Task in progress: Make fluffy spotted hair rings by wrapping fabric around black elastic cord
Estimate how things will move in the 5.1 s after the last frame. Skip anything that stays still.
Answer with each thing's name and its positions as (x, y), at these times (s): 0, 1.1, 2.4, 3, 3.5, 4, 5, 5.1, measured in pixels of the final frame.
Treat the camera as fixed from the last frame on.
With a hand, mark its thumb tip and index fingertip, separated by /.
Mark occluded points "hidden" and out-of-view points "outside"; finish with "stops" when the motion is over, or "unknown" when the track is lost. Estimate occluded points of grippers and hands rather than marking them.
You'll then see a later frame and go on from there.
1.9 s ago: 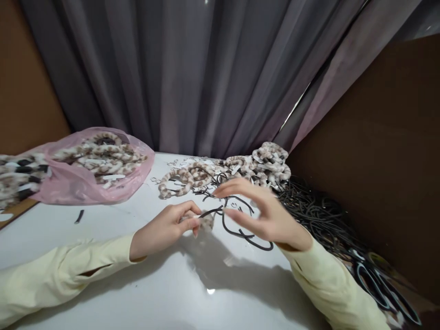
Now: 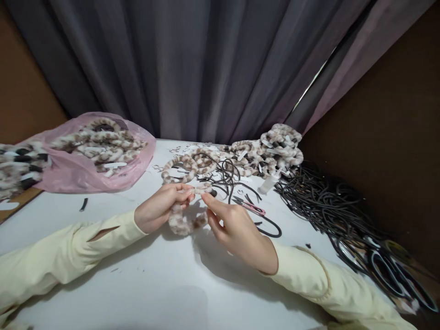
fluffy spotted fur ring: (188, 213) (197, 200) (195, 211) (198, 200) (201, 204) (210, 230) (191, 214) (192, 216)
short black elastic cord: (197, 195) (195, 209) (201, 204) (197, 202) (202, 205) (211, 215) (192, 214) (200, 200)
left hand: (196, 196)/(191, 198) (180, 199)/(191, 194) (199, 198)/(198, 198) (187, 199)/(196, 190) (182, 206)/(199, 198) (182, 224)/(205, 218) (197, 198)/(194, 196) (200, 193)/(198, 192)
right hand: (212, 215)/(197, 202) (197, 218)/(209, 231) (212, 202)/(209, 205) (196, 210)/(207, 225) (224, 225)/(217, 231) (218, 202)/(216, 214) (195, 215)/(191, 216) (194, 210)/(196, 219)

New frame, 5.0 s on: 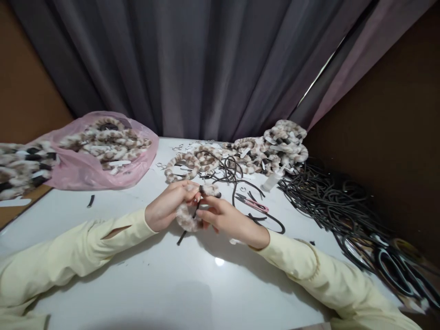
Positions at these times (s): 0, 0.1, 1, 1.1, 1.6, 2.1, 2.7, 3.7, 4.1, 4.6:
fluffy spotted fur ring: (194, 211) (195, 213) (206, 216) (205, 217) (213, 230) (204, 217) (202, 232) (203, 236) (205, 235) (207, 238)
short black elastic cord: (195, 211) (203, 197) (209, 202) (208, 206) (209, 201) (209, 197) (207, 210) stops
left hand: (200, 195)/(197, 194) (203, 190)/(201, 189) (192, 207)/(204, 203) (192, 210)/(205, 205) (199, 216)/(214, 215) (191, 204)/(202, 199) (205, 203)/(203, 215) (203, 219)/(211, 211) (203, 216)/(210, 214) (203, 212)/(208, 214)
right hand: (198, 211)/(194, 213) (197, 207)/(199, 215) (219, 196)/(224, 204) (216, 198)/(221, 205) (207, 207)/(214, 215) (210, 201)/(207, 195) (214, 214)/(208, 210) (218, 218)/(205, 216) (219, 218)/(206, 216) (217, 215)/(208, 209)

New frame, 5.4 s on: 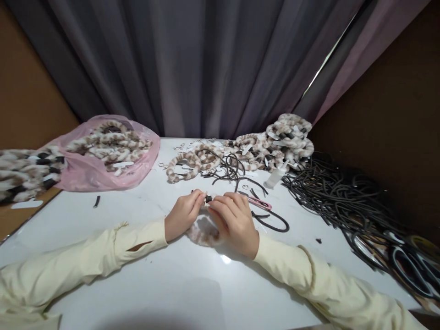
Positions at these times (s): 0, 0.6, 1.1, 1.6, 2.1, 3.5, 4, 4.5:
fluffy spotted fur ring: (204, 227) (205, 225) (212, 239) (214, 247) (209, 234) (221, 247) (211, 237) (204, 222)
short black elastic cord: (208, 199) (207, 197) (214, 212) (216, 222) (212, 210) (216, 226) (211, 212) (204, 198)
left hand: (205, 195)/(202, 205) (205, 193)/(201, 206) (211, 206)/(205, 219) (210, 222)/(210, 231) (207, 200)/(201, 213) (215, 232)/(211, 233) (207, 204)/(211, 213) (204, 191)/(200, 204)
right hand: (212, 210)/(208, 204) (211, 211)/(212, 216) (216, 206)/(209, 204) (213, 204)/(209, 209) (233, 227)/(219, 220) (212, 217)/(206, 224) (217, 200)/(211, 192) (210, 221)/(202, 208)

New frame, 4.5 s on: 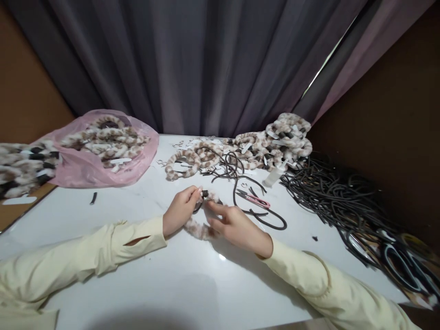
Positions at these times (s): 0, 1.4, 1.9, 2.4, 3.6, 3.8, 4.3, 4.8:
fluffy spotted fur ring: (203, 220) (214, 246) (213, 242) (217, 256) (210, 240) (209, 238) (203, 230) (201, 230)
short black elastic cord: (203, 196) (213, 217) (214, 216) (215, 230) (208, 211) (208, 208) (205, 198) (206, 200)
left hand: (203, 189)/(199, 202) (211, 213)/(210, 224) (210, 212)/(214, 217) (211, 227)/(214, 231) (206, 204)/(208, 211) (206, 202)/(208, 210) (202, 190)/(198, 202) (204, 193)/(202, 204)
right hand: (209, 219)/(201, 206) (214, 205)/(218, 216) (210, 205)/(219, 216) (212, 222)/(217, 228) (216, 214)/(212, 216) (216, 211)/(212, 213) (205, 213)/(205, 212) (207, 217)/(208, 217)

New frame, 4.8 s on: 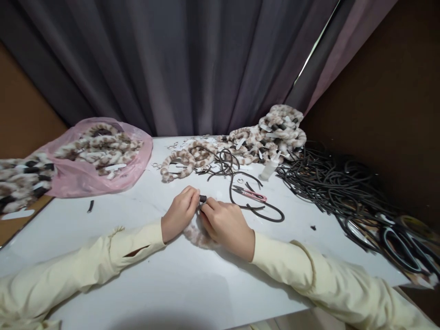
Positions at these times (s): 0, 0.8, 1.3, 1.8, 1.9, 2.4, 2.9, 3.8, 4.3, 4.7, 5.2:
fluffy spotted fur ring: (199, 229) (207, 239) (206, 251) (207, 247) (207, 250) (203, 233) (203, 236) (204, 238) (198, 236) (198, 231) (199, 236)
short black elastic cord: (203, 199) (208, 206) (211, 218) (210, 217) (211, 219) (203, 199) (201, 200) (206, 207) stops
left hand: (199, 191)/(198, 203) (205, 202)/(199, 214) (206, 211)/(203, 223) (205, 212)/(214, 212) (206, 214)/(214, 216) (199, 192)/(200, 203) (200, 192)/(200, 203) (205, 199)/(194, 210) (206, 199)/(198, 201) (209, 201)/(203, 206) (205, 207)/(198, 210)
right hand: (204, 215)/(206, 216) (211, 194)/(210, 201) (207, 207)/(211, 213) (209, 208)/(209, 205) (209, 208)/(208, 204) (205, 205)/(207, 205) (202, 212)/(201, 212) (210, 201)/(205, 207) (205, 200)/(205, 207) (207, 199)/(206, 205) (203, 200)/(207, 205)

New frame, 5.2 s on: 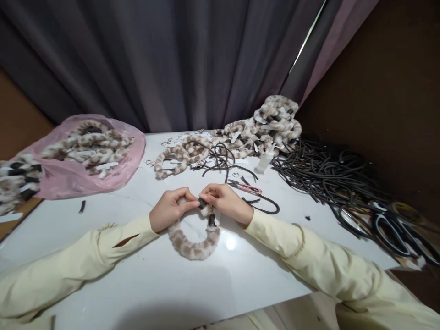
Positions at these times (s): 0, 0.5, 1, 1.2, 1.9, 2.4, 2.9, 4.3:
fluffy spotted fur ring: (195, 232) (195, 242) (195, 216) (195, 204) (194, 220) (194, 220) (199, 223) (191, 223)
short black elastic cord: (201, 203) (205, 217) (209, 197) (207, 198) (204, 197) (203, 197) (204, 201) (212, 200)
left hand: (200, 203)/(193, 206) (198, 222)/(189, 232) (196, 203)/(203, 194) (200, 201)/(201, 207) (199, 198)/(202, 206) (198, 195)/(199, 204) (196, 211)/(202, 214) (216, 206)/(209, 205)
right hand: (198, 195)/(201, 200) (201, 214)/(202, 219) (205, 202)/(204, 200) (211, 199)/(204, 197) (213, 201)/(205, 206) (217, 203)/(209, 212) (206, 202)/(205, 203) (215, 208)/(207, 183)

